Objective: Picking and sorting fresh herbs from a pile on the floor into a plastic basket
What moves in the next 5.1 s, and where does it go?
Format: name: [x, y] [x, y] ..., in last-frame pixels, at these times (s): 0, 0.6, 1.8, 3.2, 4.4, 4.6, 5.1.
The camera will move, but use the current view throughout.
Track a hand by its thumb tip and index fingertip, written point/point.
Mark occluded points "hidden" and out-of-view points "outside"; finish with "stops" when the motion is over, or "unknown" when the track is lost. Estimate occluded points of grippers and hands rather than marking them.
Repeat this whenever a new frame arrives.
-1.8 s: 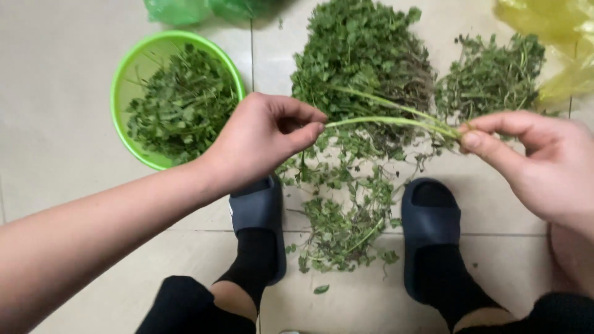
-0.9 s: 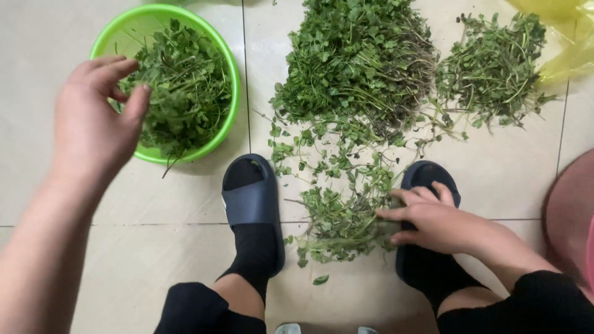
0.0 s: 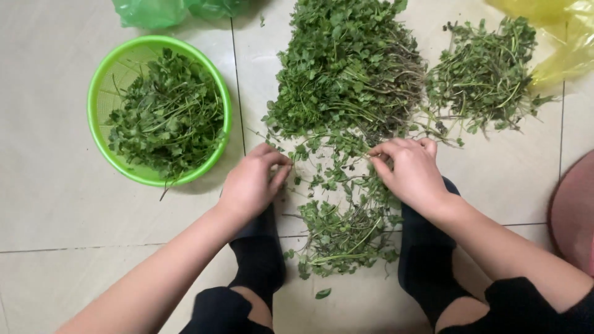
herb sprig with pale stem: hidden hidden [336, 165] [328, 155] [313, 255] [330, 259] hidden
small bunch of leafy herb sprigs: hidden hidden hidden [189, 109] [255, 144] [247, 151] [231, 172]
left hand: [286, 171]/[285, 169] [200, 140]/[178, 111] [331, 170]/[331, 168] [163, 94]/[173, 89] [232, 116]/[240, 111] [205, 103]/[217, 104] [229, 108]/[250, 104]
right hand: [374, 162]/[372, 157] [364, 159]/[368, 155] [357, 186]/[360, 184] [364, 185]/[360, 187] [357, 252]/[355, 256] [375, 245]/[371, 218] [385, 132]/[389, 130]

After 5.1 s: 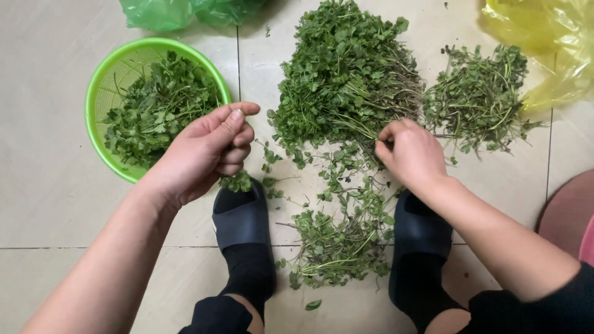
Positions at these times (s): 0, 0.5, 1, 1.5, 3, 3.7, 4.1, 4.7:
branched herb sprig: [357, 128] [352, 160] [353, 172] [346, 185] [345, 178] stops
small bunch of leafy herb sprigs: [237, 176] [292, 164] [305, 190] [305, 207] [304, 188] [258, 145] [281, 167] [265, 142]
left hand: [239, 113]/[259, 111] [313, 163]/[323, 158] [323, 193]/[328, 191] [343, 182]/[338, 193] [319, 194]/[326, 186] [302, 153]/[309, 136] [304, 175]/[311, 166] [260, 120]/[274, 122]
right hand: [384, 145]/[388, 142] [376, 191]/[376, 183] [376, 192]/[367, 187] [364, 206]/[353, 195] [367, 205]/[357, 205] [368, 206]/[359, 207] [367, 206]/[358, 209] [371, 204]/[364, 203]

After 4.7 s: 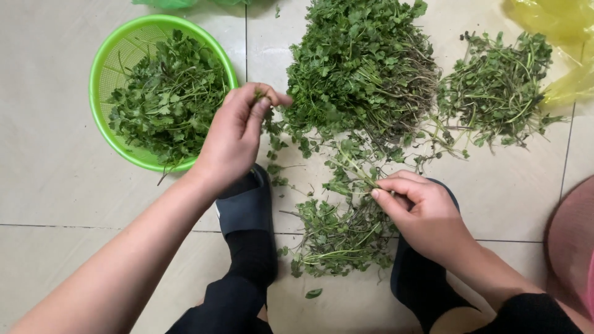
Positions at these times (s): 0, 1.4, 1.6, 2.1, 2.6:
branched herb sprig: [356, 169] [333, 250] hidden hidden hidden
small bunch of leafy herb sprigs: [272, 125] [274, 135] [286, 147] [309, 181] [207, 81]
left hand: [268, 101]/[282, 104] [286, 133]/[294, 127] [299, 152]/[304, 144] [319, 187]/[325, 182] [205, 71]/[228, 62]
right hand: [379, 195]/[372, 193] [358, 264]/[347, 240] [354, 233]/[357, 233] [349, 195]/[346, 193] [353, 232]/[357, 229]

